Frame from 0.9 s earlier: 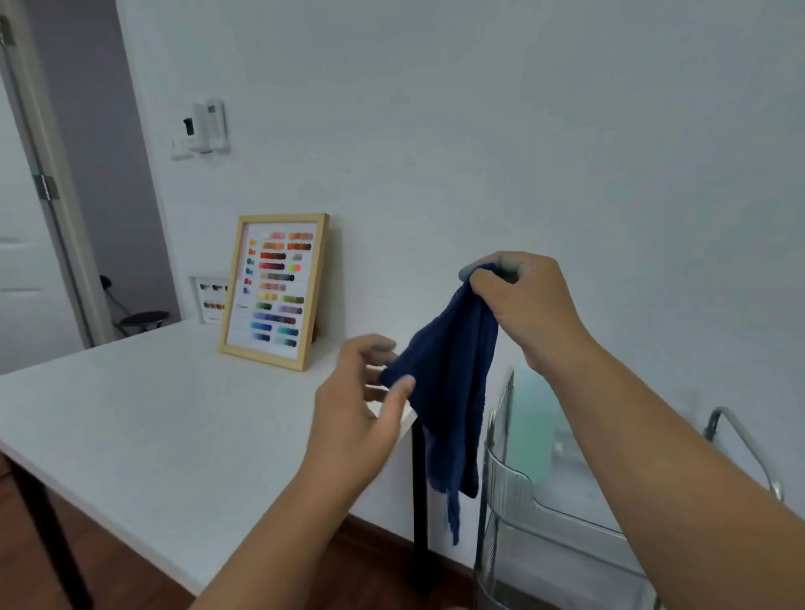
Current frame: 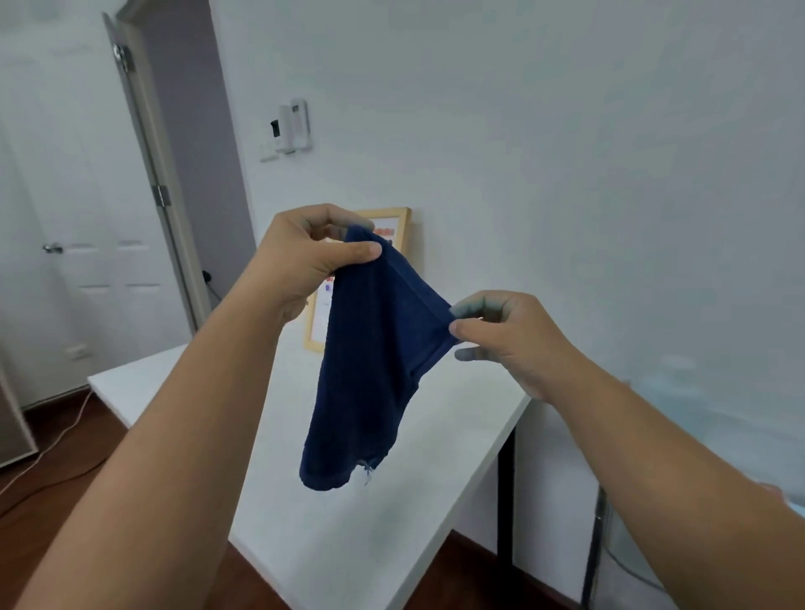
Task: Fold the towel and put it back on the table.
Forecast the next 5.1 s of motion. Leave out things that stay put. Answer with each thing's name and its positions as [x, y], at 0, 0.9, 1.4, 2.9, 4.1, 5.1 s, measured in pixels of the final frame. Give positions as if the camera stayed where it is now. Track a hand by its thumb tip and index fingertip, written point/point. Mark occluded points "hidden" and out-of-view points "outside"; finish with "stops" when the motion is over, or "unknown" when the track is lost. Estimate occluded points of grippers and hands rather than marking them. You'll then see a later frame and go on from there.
dark blue towel: [371, 352] [401, 313] [400, 454] [418, 466] [430, 455] [430, 455]
translucent bottle of green liquid: [653, 442] [653, 442] [653, 442] [653, 442] [653, 442] [672, 433]
left hand: [379, 253]/[374, 230] [347, 253]/[345, 238] [340, 483]/[343, 461] [398, 464]/[410, 434] [444, 463]/[443, 429] [693, 410]/[674, 367]
right hand: [452, 332]/[447, 326] [453, 255]/[447, 243] [472, 482]/[457, 466] [423, 466]/[431, 433] [525, 444]/[531, 401] [680, 422]/[706, 386]

